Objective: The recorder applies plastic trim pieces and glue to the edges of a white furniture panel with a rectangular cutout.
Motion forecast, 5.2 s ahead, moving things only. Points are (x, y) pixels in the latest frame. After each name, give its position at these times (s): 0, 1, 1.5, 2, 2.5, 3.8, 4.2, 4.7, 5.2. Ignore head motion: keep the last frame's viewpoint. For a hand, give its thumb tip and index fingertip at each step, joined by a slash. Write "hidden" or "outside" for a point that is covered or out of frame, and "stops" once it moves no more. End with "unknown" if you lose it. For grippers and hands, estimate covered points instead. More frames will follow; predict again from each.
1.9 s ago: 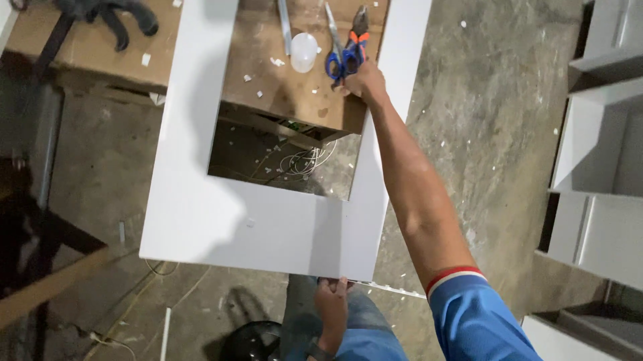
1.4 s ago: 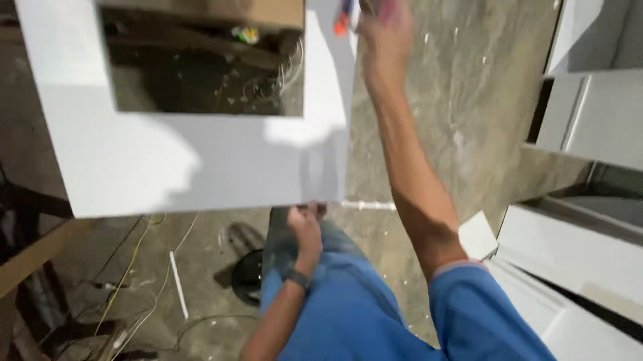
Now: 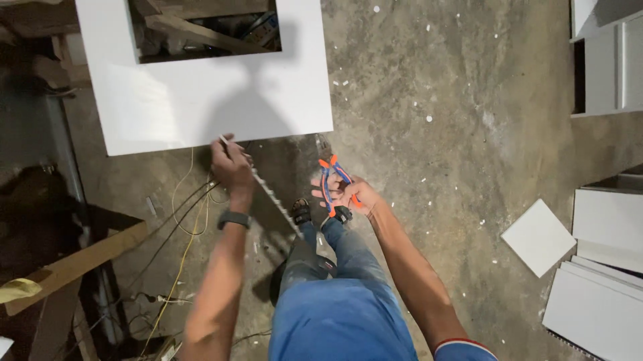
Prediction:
orange and blue pliers: (332, 174) (335, 170) (323, 170) (324, 170) (318, 168) (315, 171) (314, 177) (315, 212) (358, 143)
white plastic trim strip: (263, 187) (212, 171) (206, 174) (196, 184) (198, 188) (197, 182) (197, 178) (222, 162) (314, 156)
left hand: (232, 145)/(235, 138) (211, 121)/(218, 123) (210, 118)/(215, 123) (208, 117)/(216, 122) (207, 117)/(217, 121) (207, 117)/(216, 121) (205, 114)/(215, 120) (243, 144)/(244, 148) (316, 158)/(320, 136)
right hand: (347, 200)/(328, 178) (346, 196)/(325, 170) (327, 182)/(320, 176) (330, 181)/(325, 179) (318, 175)/(311, 173) (311, 182)/(310, 172) (312, 188)/(309, 179) (311, 214)/(305, 212) (344, 161)/(352, 157)

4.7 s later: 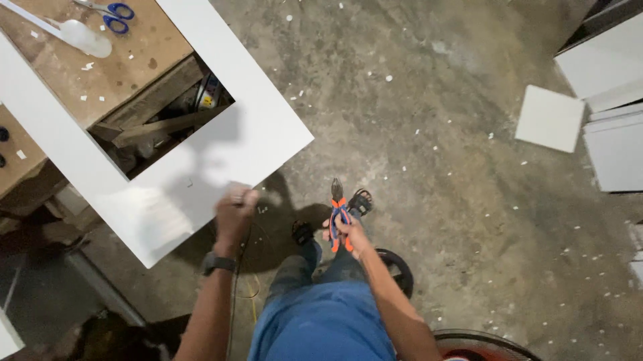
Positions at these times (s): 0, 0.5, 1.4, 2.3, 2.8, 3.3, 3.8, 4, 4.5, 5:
orange and blue pliers: (340, 212) (340, 132) (230, 91) (238, 89) stops
white plastic trim strip: (239, 216) (311, 165) (352, 171) (325, 157) (340, 125) (340, 119) (328, 122) (330, 123) (329, 119) (335, 115)
left hand: (247, 190)/(250, 194) (313, 166)/(305, 146) (318, 138)/(321, 132) (289, 207)/(289, 199) (301, 158)/(297, 154) (298, 148)/(286, 153) (296, 145)/(281, 158) (299, 147)/(285, 155) (305, 133)/(288, 153) (317, 121)/(293, 152)
right hand: (338, 215)/(331, 216) (337, 154)/(342, 147) (257, 110)/(246, 92) (339, 137)/(320, 129) (360, 114)/(344, 117) (357, 107)/(342, 109) (359, 107)/(347, 110) (356, 107)/(345, 109) (349, 101)/(342, 106) (348, 104)/(346, 107)

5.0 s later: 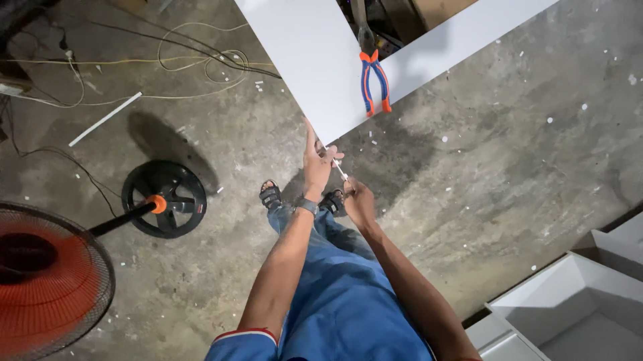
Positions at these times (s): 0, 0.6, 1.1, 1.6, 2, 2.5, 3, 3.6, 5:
white plastic trim strip: (339, 168) (341, 182) (346, 185) (318, 159) (318, 164) (319, 160) (319, 156) stops
blue and clear pen: hidden hidden hidden outside outside outside outside (383, 132) (338, 142)
left hand: (333, 149)/(304, 120) (336, 160)/(320, 141) (331, 153)/(319, 134) (324, 161)/(313, 144) (324, 167)/(311, 154) (322, 166)/(311, 149) (320, 162)/(313, 152) stops
right hand: (348, 183)/(346, 181) (352, 183)/(353, 174) (448, 210)/(448, 201) (521, 52)/(522, 44) outside outside outside (377, 129)/(371, 132) (350, 137)/(347, 138)

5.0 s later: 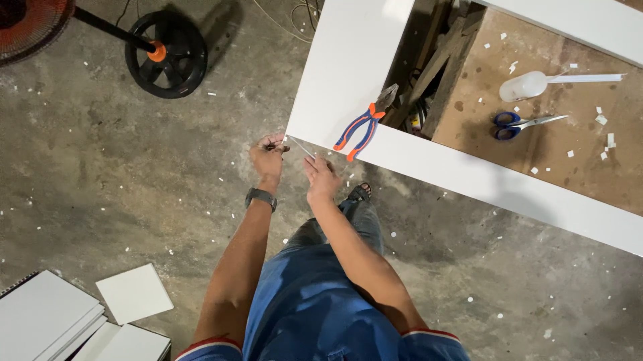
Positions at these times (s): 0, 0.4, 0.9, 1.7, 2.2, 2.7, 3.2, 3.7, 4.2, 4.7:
white plastic trim strip: (284, 140) (284, 140) (277, 125) (387, 119) (488, 117) (512, 93) (537, 102) (608, 117) outside outside
blue-handled scissors: (517, 124) (517, 124) (517, 124) (517, 124) (517, 124) (533, 135) (614, 191) (555, 203) (585, 123) (598, 58)
blue and clear pen: (304, 150) (307, 149) (509, 208) (610, 156) stops
left hand: (280, 145)/(284, 137) (280, 146)/(284, 137) (273, 142)/(273, 137) (397, 115)/(395, 96) (465, 92)/(451, 70) (474, 69)/(480, 65) (507, 49)/(505, 51) (523, 85)/(524, 87) (568, 65)/(554, 63) (573, 9)/(556, 13)
right hand: (319, 158)/(317, 157) (326, 158)/(322, 156) (515, 210)/(508, 201) (606, 168)/(618, 163) (491, 135)/(530, 131) (508, 142)/(530, 147) (587, 207)/(589, 191) (526, 229)/(512, 201) (524, 132)/(511, 125) (531, 72)/(527, 68)

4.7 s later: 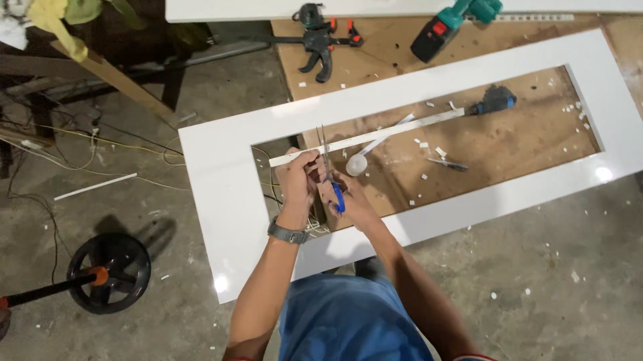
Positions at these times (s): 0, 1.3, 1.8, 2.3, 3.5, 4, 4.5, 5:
white plastic trim strip: (368, 136) (412, 119) (463, 111) (476, 106) (316, 212) (267, 286) (240, 334) (221, 323)
blue-handled scissors: (333, 183) (373, 157) (428, 145) (450, 134) (423, 147) stops
left hand: (312, 152)/(306, 158) (354, 125)/(349, 129) (402, 114)/(397, 117) (417, 110)/(412, 111) (331, 226)/(329, 231) (272, 306)/(277, 306) (216, 352)/(218, 341) (216, 320)/(221, 312)
right hand: (322, 189)/(324, 181) (360, 156)/(354, 162) (409, 146)/(403, 157) (430, 139)/(424, 144) (406, 164)/(420, 159) (359, 241)/(353, 239) (234, 332)/(234, 336) (224, 329)/(223, 341)

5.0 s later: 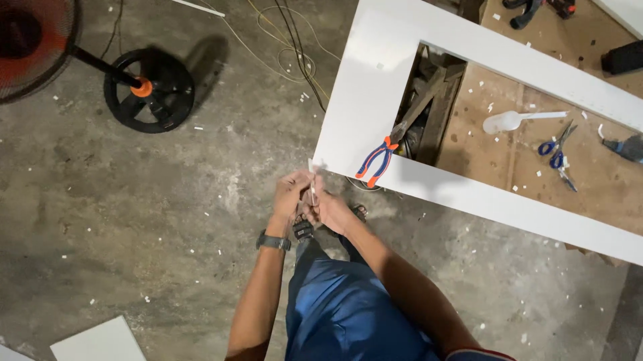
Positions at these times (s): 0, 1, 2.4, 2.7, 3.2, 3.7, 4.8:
white plastic trim strip: (312, 183) (314, 146) (318, 145) (317, 147) (317, 151) (317, 148) (320, 142)
left hand: (309, 177)/(313, 174) (318, 143)/(316, 131) (315, 149)/(318, 136) (314, 153)/(320, 134) (321, 130)/(318, 139) (313, 137)/(317, 130) (325, 139)/(322, 124)
right hand: (316, 188)/(308, 198) (368, 223)/(364, 226) (355, 225)/(353, 227) (351, 224)/(348, 225) (419, 225)/(414, 225) (506, 180)/(508, 178) (456, 123)/(490, 119)

